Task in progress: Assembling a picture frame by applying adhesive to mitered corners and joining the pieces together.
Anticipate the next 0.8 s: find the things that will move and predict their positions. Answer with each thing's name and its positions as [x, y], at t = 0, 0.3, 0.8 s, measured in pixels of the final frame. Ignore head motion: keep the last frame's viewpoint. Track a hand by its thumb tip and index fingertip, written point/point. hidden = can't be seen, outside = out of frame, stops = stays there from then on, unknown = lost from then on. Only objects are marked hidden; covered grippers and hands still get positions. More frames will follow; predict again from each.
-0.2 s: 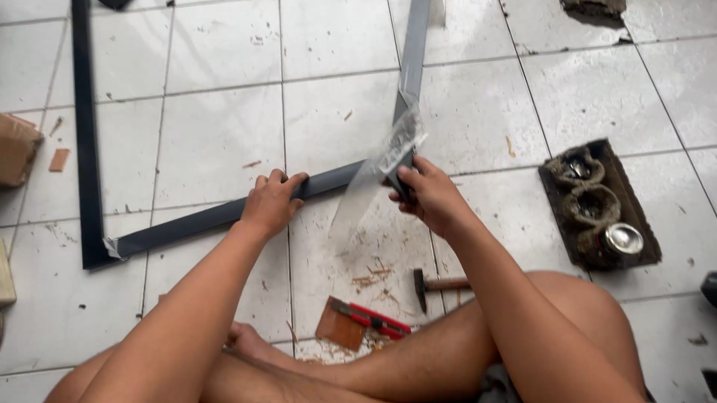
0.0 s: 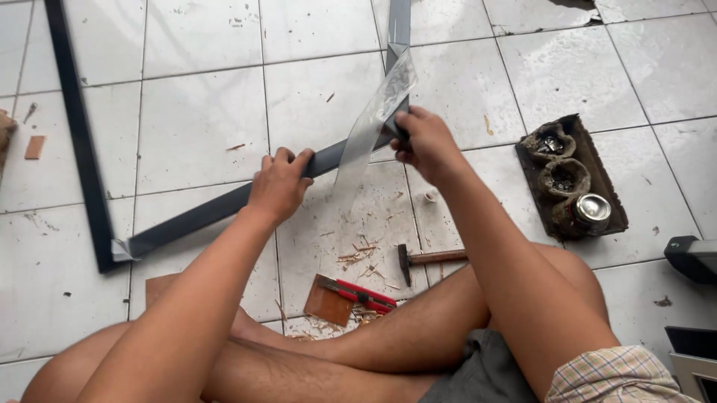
L-shaped black frame section: [188, 222] [257, 268] [304, 241]
dark frame strip with loose plastic film: [398, 50] [454, 11] [481, 17]
left hand: [306, 181]/[308, 155] [380, 201]/[377, 167] [434, 182]/[436, 147]
right hand: [399, 116]/[401, 110] [485, 72]/[477, 71] [508, 53]/[493, 69]

